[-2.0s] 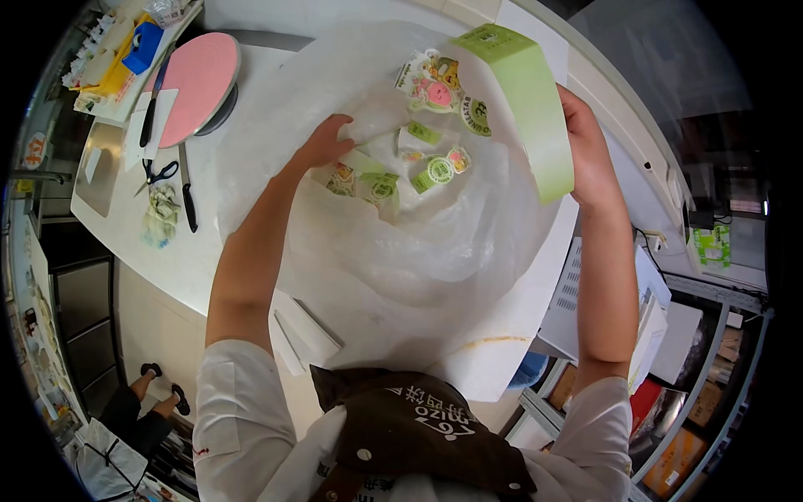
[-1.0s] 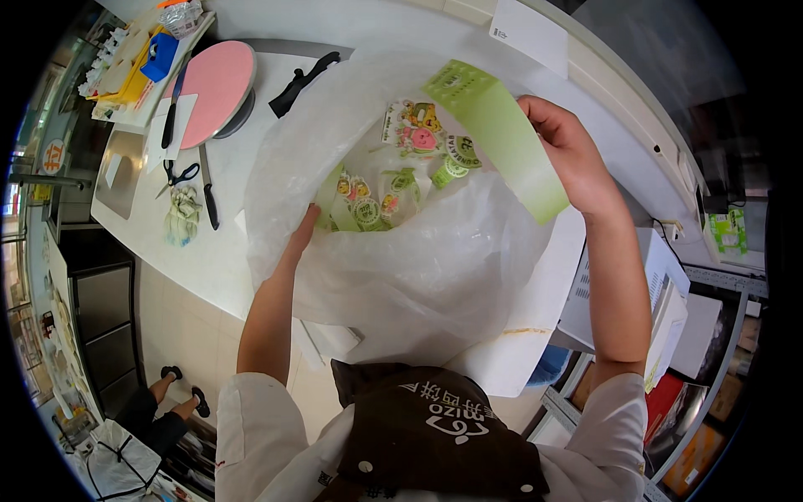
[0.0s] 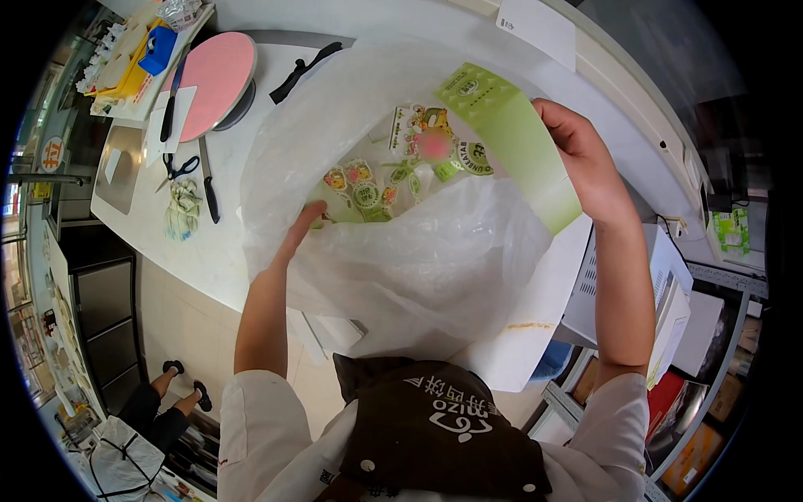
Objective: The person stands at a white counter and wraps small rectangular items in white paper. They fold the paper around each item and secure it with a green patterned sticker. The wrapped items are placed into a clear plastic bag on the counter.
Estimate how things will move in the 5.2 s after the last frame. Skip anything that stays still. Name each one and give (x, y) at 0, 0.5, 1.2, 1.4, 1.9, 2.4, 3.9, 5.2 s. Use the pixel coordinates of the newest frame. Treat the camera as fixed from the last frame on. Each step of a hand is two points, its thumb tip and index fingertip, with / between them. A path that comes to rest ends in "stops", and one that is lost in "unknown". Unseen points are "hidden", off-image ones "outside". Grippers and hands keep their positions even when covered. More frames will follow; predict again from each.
large green paper crown: (499, 142) (510, 149) (531, 150) (529, 152) (534, 142) (547, 115) (613, 189) hidden
left hand: (311, 203)/(301, 192) (317, 205)/(306, 193) (321, 208)/(308, 196) (328, 206)/(308, 199) (315, 203)/(298, 190) (349, 198)/(333, 177) (390, 104)/(375, 88) (299, 326)/(273, 304)
right hand: (517, 130)/(511, 137) (523, 146)/(517, 145) (533, 164)/(518, 127) (531, 166)/(516, 130) (538, 141)/(527, 122) (551, 141)/(539, 124) (606, 196)/(576, 190) (460, 209)/(459, 194)

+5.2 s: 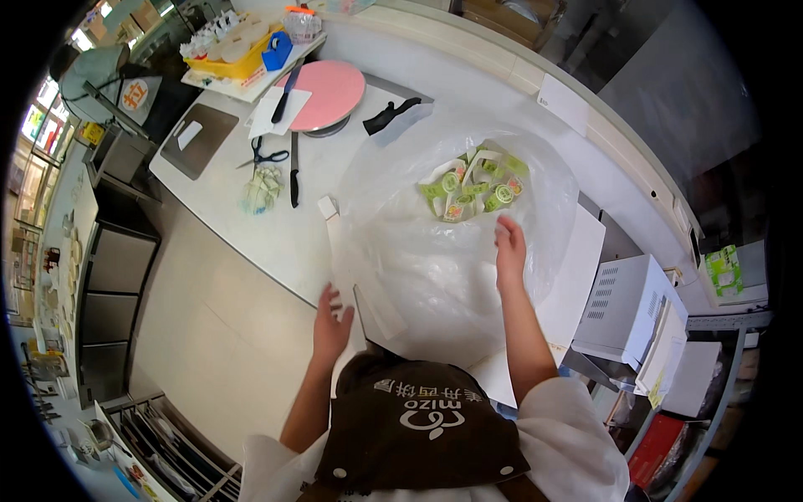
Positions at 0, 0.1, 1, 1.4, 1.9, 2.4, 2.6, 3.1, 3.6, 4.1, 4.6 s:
large translucent plastic bag: (452, 226) (455, 223) (466, 188) stops
stack of white-backed paper strips: (348, 282) (348, 282) (366, 269) (355, 270) (343, 269) (363, 274) (379, 285) (397, 316) (391, 322) (420, 283) (417, 282)
rubber band: (331, 216) (331, 216) (333, 206) (334, 208) (328, 209) (327, 221) (338, 250) (352, 251) (371, 254) (403, 257) (389, 248)
left hand: (351, 308)/(330, 286) (355, 279)/(332, 264) (346, 310)/(340, 299) (357, 314)/(356, 306) (361, 314)/(359, 309) (376, 327)/(382, 317) (346, 293)/(350, 269) (356, 295)/(367, 286) (369, 326)/(380, 312) (385, 270)/(381, 265) (363, 250)/(365, 250)
right hand: (501, 227)/(500, 219) (478, 277)/(476, 281) (382, 294)/(387, 283) (375, 295)/(383, 283) (361, 297)/(364, 293) (378, 305)/(386, 281) (405, 316)/(413, 293) (421, 343)/(430, 323) (388, 333)/(391, 304) (409, 314)/(425, 300) (408, 311)/(427, 298)

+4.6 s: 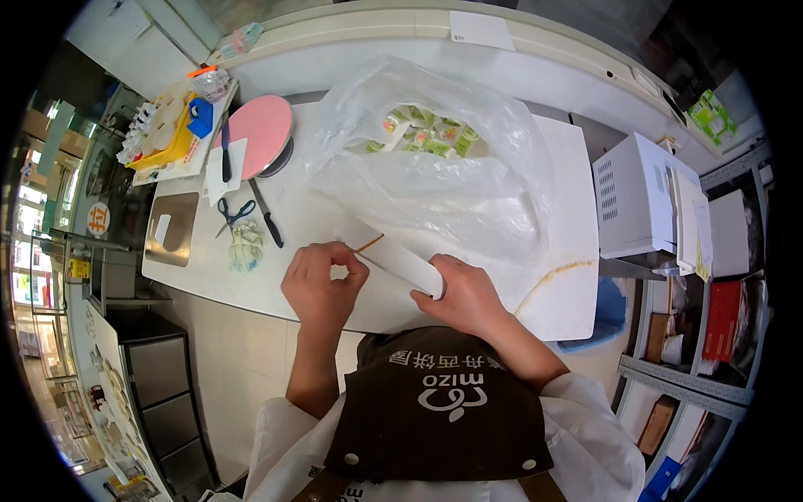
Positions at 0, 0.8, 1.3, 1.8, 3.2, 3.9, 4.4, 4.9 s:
stack of white-backed paper strips: (408, 264) (414, 271) (426, 291) (428, 289) (427, 293) (440, 296) (447, 296) (451, 296)
rubber band: (369, 243) (350, 253) (309, 256) hidden hidden hidden hidden hidden
left hand: (345, 257)/(344, 256) (331, 262)/(323, 260) (300, 263)/(293, 261) (378, 273)/(379, 266) (408, 301)/(411, 275) (425, 314)/(420, 290) (439, 318)/(430, 296) (452, 311)/(443, 294)
right hand: (418, 294)/(430, 273) (430, 300)/(436, 284) (455, 317)/(457, 303) (416, 309)/(412, 286) (527, 345)/(524, 327) (494, 347)/(491, 330) (494, 335)/(487, 316) (505, 330)/(498, 316)

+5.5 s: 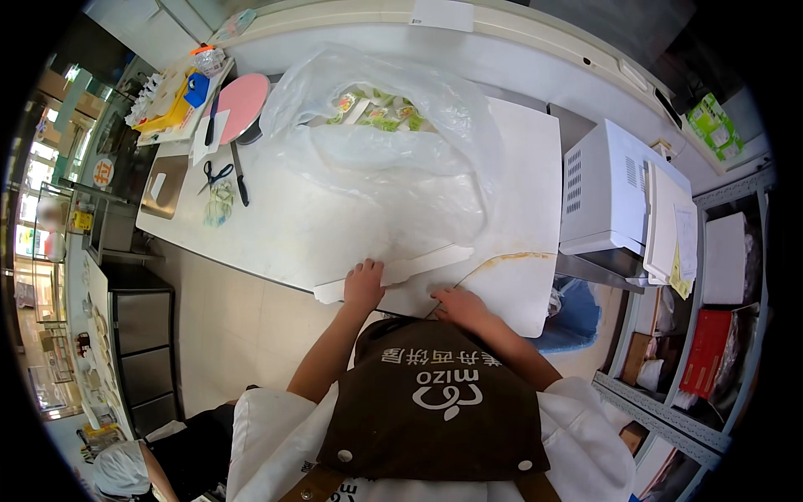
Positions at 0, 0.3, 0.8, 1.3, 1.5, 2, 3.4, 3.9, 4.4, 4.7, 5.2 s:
green printed paper strip: hidden hidden hidden hidden hidden (428, 287) (481, 284) (431, 310) (432, 325) (433, 321) (424, 320)
green printed paper strip: hidden hidden hidden (432, 233) (414, 261) (433, 266) (450, 274) stops
left hand: (382, 289)/(380, 268) (380, 289)/(379, 266) (376, 286)/(374, 261) (389, 281)/(387, 254) (378, 280)/(380, 255) (394, 282)/(396, 257) (378, 292)/(379, 291) (387, 262)/(396, 280) (409, 281)/(414, 281) (416, 289)/(421, 287) (406, 288)/(420, 282)
right hand: (437, 313)/(434, 296) (437, 315)/(434, 298) (435, 317)/(432, 301) (430, 291)/(428, 277) (429, 294)/(429, 280) (434, 295)/(435, 280) (562, 229)/(536, 227) (456, 310)/(444, 305) (441, 329)/(452, 318) (438, 322)/(450, 315) (430, 326)/(440, 321)

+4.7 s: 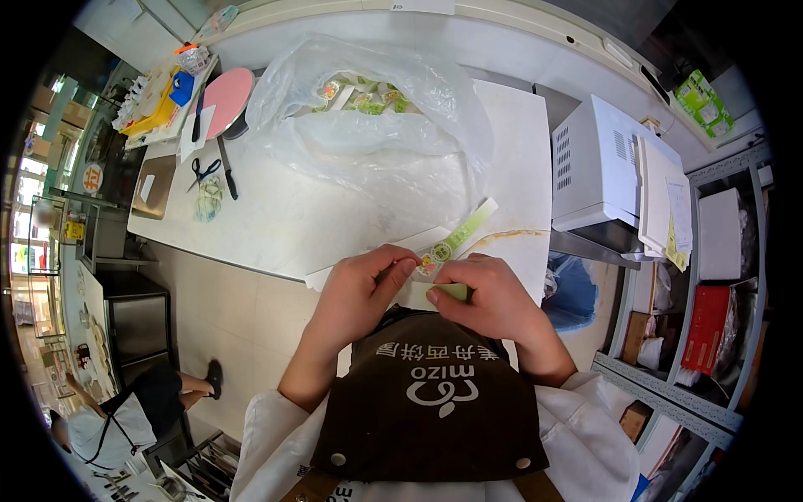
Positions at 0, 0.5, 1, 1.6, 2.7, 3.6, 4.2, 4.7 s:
green printed paper strip: (427, 296) (418, 295) (418, 296) (423, 291) (421, 284) (420, 282) (425, 294) (423, 292)
left hand: (407, 263)/(413, 262) (398, 263)/(411, 257) (401, 272)/(419, 263) (405, 270)/(401, 272) (406, 284)/(403, 288) (403, 286)/(405, 281) (409, 301)/(414, 298) (410, 296)/(402, 293)

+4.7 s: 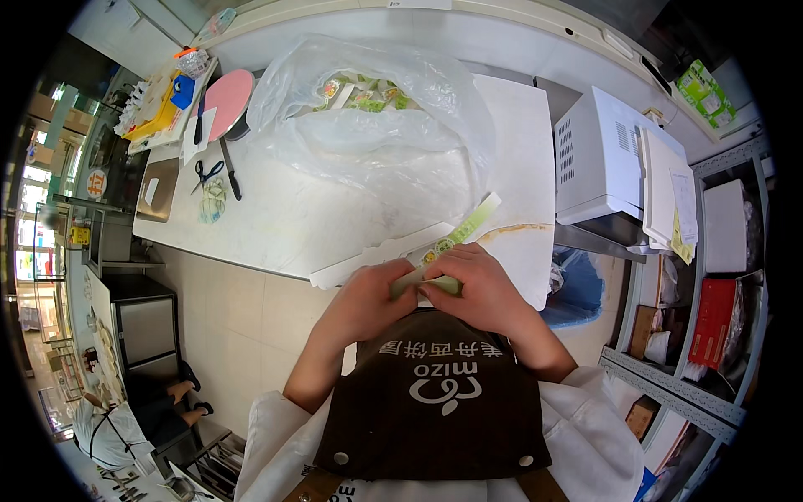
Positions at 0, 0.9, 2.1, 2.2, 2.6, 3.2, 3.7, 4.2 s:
green printed paper strip: (425, 287) (428, 286) (427, 283) (426, 267) (418, 264) (416, 267) (418, 273) (420, 277)
left hand: (412, 292)/(405, 289) (432, 311)/(426, 267) (435, 306)/(426, 262) (429, 296)/(415, 251) (414, 289)/(405, 238) (401, 282)/(407, 244) (398, 289)/(408, 250) (401, 292)/(409, 255)
right hand: (427, 290)/(434, 280) (434, 270)/(442, 266) (436, 258)/(436, 243) (439, 261)/(438, 237) (441, 282)/(440, 246) (444, 288)/(435, 255) (444, 290)/(437, 257) (444, 295)/(437, 262)

